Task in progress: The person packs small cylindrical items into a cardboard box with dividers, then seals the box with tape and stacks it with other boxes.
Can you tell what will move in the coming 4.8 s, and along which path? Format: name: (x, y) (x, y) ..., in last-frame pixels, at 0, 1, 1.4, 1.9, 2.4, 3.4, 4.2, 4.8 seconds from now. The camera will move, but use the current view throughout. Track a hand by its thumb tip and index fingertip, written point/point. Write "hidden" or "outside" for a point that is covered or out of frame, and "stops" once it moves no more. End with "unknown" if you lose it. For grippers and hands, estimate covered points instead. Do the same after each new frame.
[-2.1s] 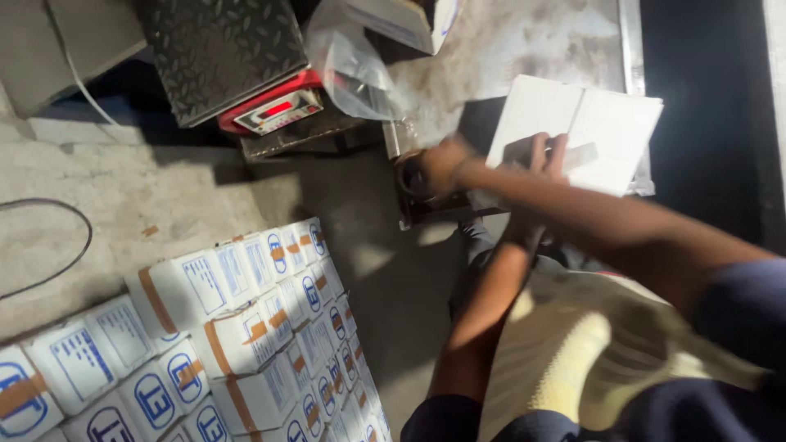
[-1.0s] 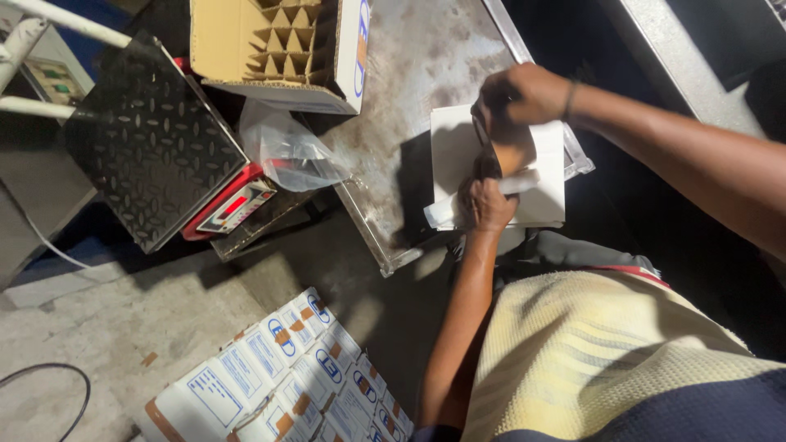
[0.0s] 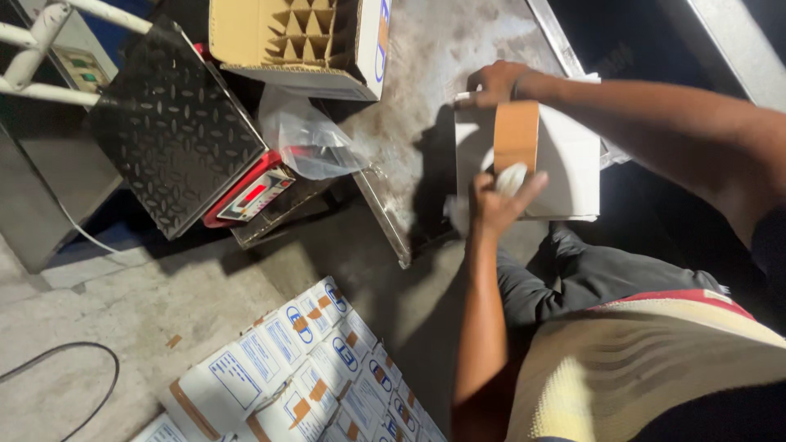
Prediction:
white cardboard box: (528, 157) (528, 150) (528, 150) (528, 150) (528, 150) (586, 162) (299, 138) (252, 101)
roll of brown tape: (504, 95) (469, 184) (535, 227) (533, 235) (439, 230) (407, 220) stops
bundle of small plastic bags: (494, 190) (515, 240) (508, 248) (436, 290) (435, 296) (563, 266) (297, 243) (306, 281)
left hand: (548, 180)/(534, 179) (536, 203)/(512, 222) (533, 227)/(526, 228) (451, 288)/(447, 284) (447, 290)/(449, 297) (552, 242)/(546, 243) (266, 218)/(262, 213) (298, 255)/(302, 258)
right hand: (451, 108)/(472, 102) (459, 195)/(450, 167) (524, 205)/(537, 223) (528, 194)/(525, 196) (444, 257)/(447, 234) (608, 59)/(582, 76) (298, 32)/(289, 43) (299, 70)/(303, 71)

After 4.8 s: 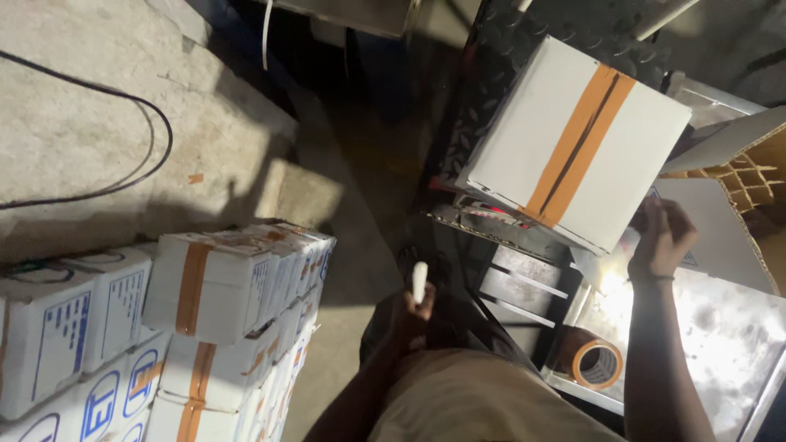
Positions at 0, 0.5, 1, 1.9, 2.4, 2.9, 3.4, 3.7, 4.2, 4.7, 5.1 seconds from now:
white cardboard box: (575, 145) (574, 163) (523, 277) (231, 346) (200, 342) stops
roll of brown tape: (596, 363) (596, 363) (596, 363) (596, 363) (596, 363) (596, 363) (596, 363) (596, 363) (565, 338) (596, 361) (596, 361)
open cardboard box with dividers: (743, 190) (743, 190) (743, 190) (743, 190) (743, 190) (743, 190) (743, 190) (743, 190) (740, 206) (714, 433) (670, 400)
bundle of small plastic bags: (419, 287) (427, 281) (435, 275) outside outside outside (438, 376) (530, 356) (522, 347) (614, 359) (530, 343)
left hand: (439, 264)/(431, 265) (486, 103)/(482, 99) (451, 289)/(452, 282) outside outside outside (453, 383)/(440, 373) (538, 362)/(539, 330) (535, 353)/(528, 330) (626, 378)/(604, 362) (550, 350)/(535, 337)

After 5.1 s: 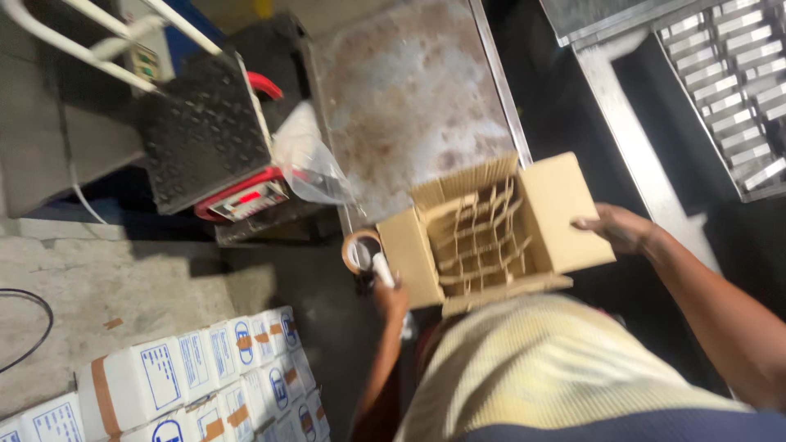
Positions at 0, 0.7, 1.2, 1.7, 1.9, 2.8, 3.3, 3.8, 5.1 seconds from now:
open cardboard box with dividers: (481, 239) (575, 225) (542, 218) (533, 212) (534, 220) (516, 249) (477, 201) stops
bundle of small plastic bags: (386, 276) (411, 308) (409, 193) (397, 186) (402, 150) (394, 182) (400, 211) (440, 247) (441, 263)
left hand: (402, 271)/(392, 270) (457, 309)/(451, 305) (439, 190)/(421, 191) (420, 186)/(431, 189) (434, 161)/(453, 161) (411, 172)/(428, 178) (405, 200)/(401, 208) (467, 235)/(453, 238) (447, 243)/(448, 235)
right hand: (568, 219)/(554, 209) (620, 148)/(595, 139) (543, 148)/(520, 136) (515, 137)/(512, 151) (500, 133)/(499, 154) (589, 189)/(570, 183) (530, 262)/(542, 190) (481, 187)/(484, 172) (443, 190)/(431, 180)

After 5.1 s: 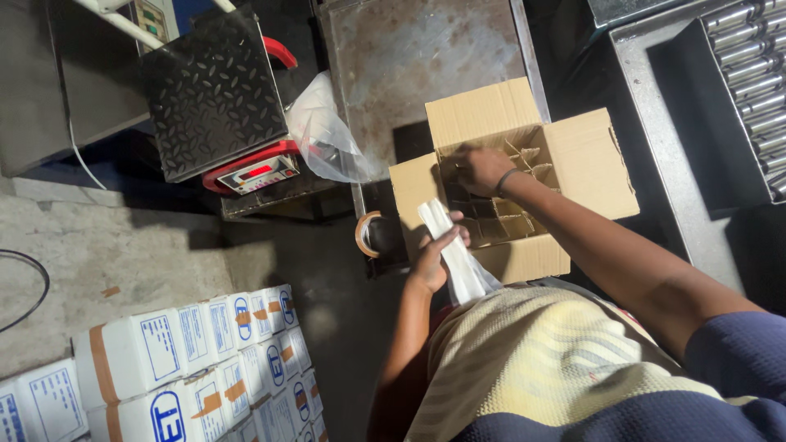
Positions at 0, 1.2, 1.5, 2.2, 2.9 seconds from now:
bundle of small plastic bags: (451, 249) (453, 231) (537, 206) (571, 224) (546, 237)
single clear plastic bag: hidden (530, 216) (559, 243) (599, 220) (582, 231)
left hand: (459, 229)/(459, 221) (464, 207)/(477, 215) (560, 215)/(546, 220) (592, 219)/(573, 224) (572, 231)/(556, 232)
right hand: (458, 175)/(446, 163) (545, 196)/(542, 208) (569, 226)/(583, 208) (784, 134)/outside (781, 120)/outside

